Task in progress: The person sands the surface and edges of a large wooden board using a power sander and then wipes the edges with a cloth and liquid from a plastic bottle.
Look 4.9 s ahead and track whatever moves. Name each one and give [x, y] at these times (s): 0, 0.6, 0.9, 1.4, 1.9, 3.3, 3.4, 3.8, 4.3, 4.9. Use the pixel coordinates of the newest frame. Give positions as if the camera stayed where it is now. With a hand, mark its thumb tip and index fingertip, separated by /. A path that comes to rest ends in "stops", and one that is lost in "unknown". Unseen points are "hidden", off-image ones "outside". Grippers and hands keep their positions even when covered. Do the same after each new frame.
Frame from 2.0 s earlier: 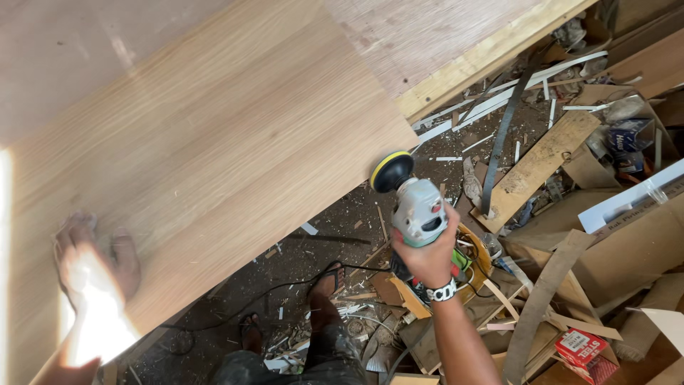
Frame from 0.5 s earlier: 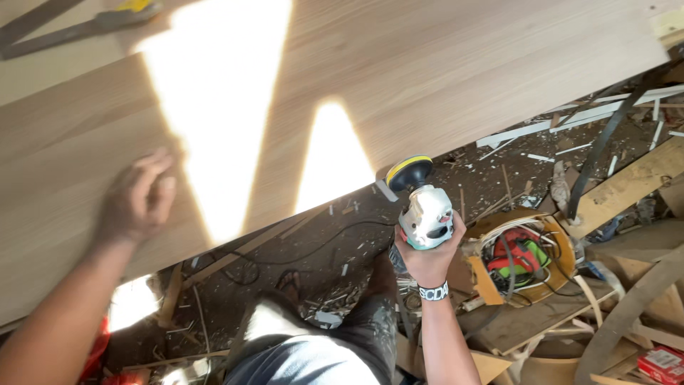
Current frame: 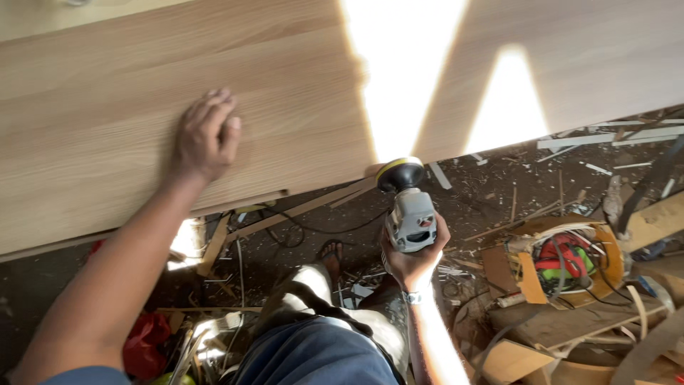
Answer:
green and silver power sander with round pad: [411, 219] [301, 259] [331, 256] [335, 246] [452, 218] [605, 194] [603, 199] [497, 218] [371, 240] [462, 216]
left hand: [238, 120]/[237, 101] [228, 118]/[234, 105] [230, 119]/[235, 105] [230, 120]/[236, 105] [230, 119]/[234, 103] [496, 137]/[483, 140] [480, 141]/[479, 143] [335, 190]/[324, 166] [259, 191]/[260, 179] [371, 175]/[364, 158]
right hand: [382, 230]/[433, 212] [291, 275]/[322, 244] [314, 274]/[350, 247] [316, 263]/[355, 232] [415, 231]/[468, 212] [561, 211]/[642, 181] [555, 213]/[638, 190] [455, 233]/[525, 204] [355, 262]/[394, 225] [439, 239]/[487, 209]

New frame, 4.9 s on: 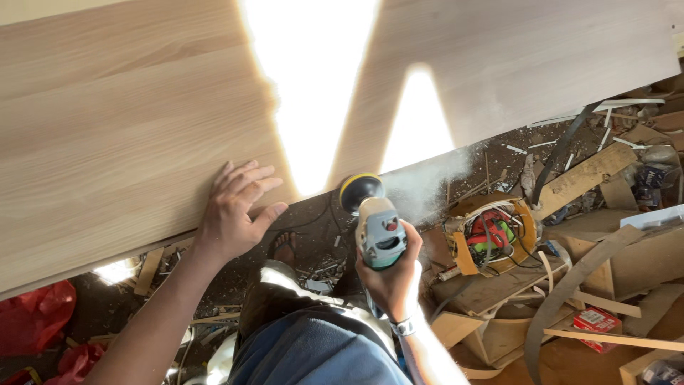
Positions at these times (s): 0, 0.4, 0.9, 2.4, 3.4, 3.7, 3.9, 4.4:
green and silver power sander with round pad: [379, 232] [515, 183] [475, 208] [635, 138] [603, 171] [535, 185] [517, 189] [506, 188]
left hand: [284, 205]/[277, 186] [390, 169]/[390, 137] [387, 168]/[385, 158] [600, 104]/[599, 89] [488, 145]/[489, 119] [380, 171]/[375, 149] [412, 146]/[421, 119] [447, 134]/[443, 113]
right hand: [360, 256]/[401, 223] [490, 207]/[533, 179] [446, 225]/[489, 200] [607, 153]/[654, 130] [580, 194]/[627, 162] [523, 215]/[552, 175] [505, 218]/[535, 174] [496, 214]/[524, 173]

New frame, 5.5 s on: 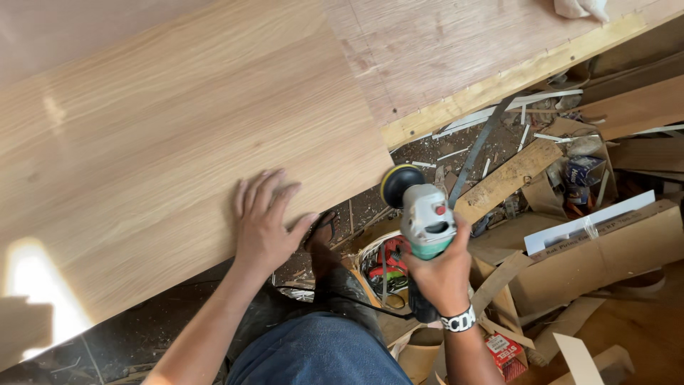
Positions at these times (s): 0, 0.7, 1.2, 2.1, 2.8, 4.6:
green and silver power sander with round pad: [425, 221] [416, 226] [279, 298] [199, 341] [386, 241] [157, 353]
left hand: [315, 218]/[299, 189] [276, 236]/[264, 208] [45, 311]/[32, 306] [46, 343]/[29, 347] [265, 243]/[255, 214] outside
right hand: [405, 251]/[447, 214] [386, 245]/[435, 216] [258, 309]/[294, 286] [179, 375]/[219, 328] [364, 274]/[405, 234] [171, 346]/[167, 344]

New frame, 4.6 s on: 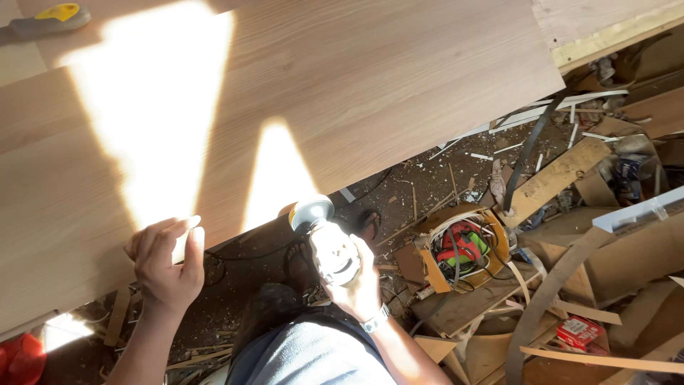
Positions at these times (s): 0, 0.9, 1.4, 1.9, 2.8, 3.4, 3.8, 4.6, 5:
green and silver power sander with round pad: [333, 253] [515, 164] [608, 126] [529, 153] [391, 232] [479, 182] [400, 221] [120, 354] [120, 365]
left hand: [198, 228]/[199, 221] [428, 152]/[417, 114] [509, 117]/[489, 83] [401, 164]/[384, 127] [137, 268]/[104, 229] [140, 265]/[113, 226] [116, 277]/[105, 235] outside outside
right hand: [352, 243]/[338, 249] [497, 190]/[533, 158] [579, 142]/[624, 123] [500, 169]/[549, 146] [359, 251]/[406, 224] [446, 187]/[501, 174] [367, 229]/[419, 213] [109, 370]/[133, 343] outside/[132, 353]

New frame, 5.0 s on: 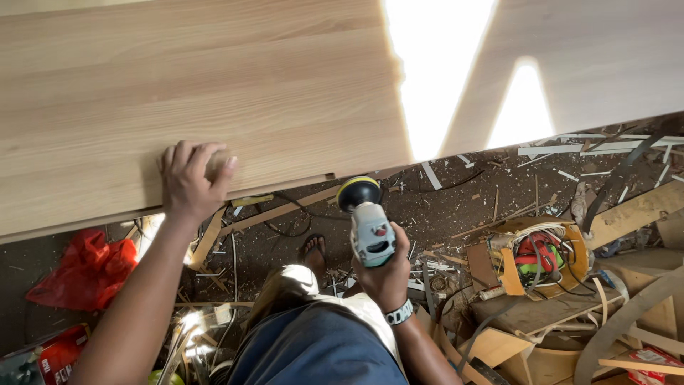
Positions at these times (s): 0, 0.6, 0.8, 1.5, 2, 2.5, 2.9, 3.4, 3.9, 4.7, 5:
green and silver power sander with round pad: [371, 234] [363, 225] [410, 215] [636, 175] [556, 190] [598, 177] outside outside outside outside outside
left hand: [237, 163]/[227, 150] [275, 158]/[272, 150] [346, 168]/[345, 156] [496, 134]/[512, 98] [496, 142]/[487, 107] [536, 136]/[539, 110] [647, 120]/[636, 80] [636, 123]/[633, 83] [651, 119]/[665, 81] outside outside
right hand: [355, 255]/[391, 224] [353, 252]/[385, 212] [398, 241]/[431, 204] [602, 193]/[661, 168] [539, 216]/[578, 186] [580, 205]/[616, 172] outside outside outside outside outside

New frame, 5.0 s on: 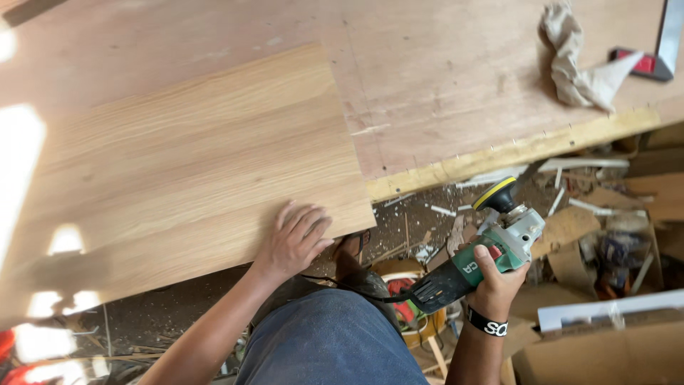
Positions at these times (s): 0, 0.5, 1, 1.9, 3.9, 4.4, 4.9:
green and silver power sander with round pad: [489, 251] [345, 233] [11, 371] outside outside outside outside
left hand: [331, 245]/[329, 223] [184, 298]/[177, 290] [84, 357]/[100, 327] outside outside outside outside
right hand: [475, 247]/[510, 242] [375, 197]/[371, 187] [71, 298]/[85, 278] outside unknown

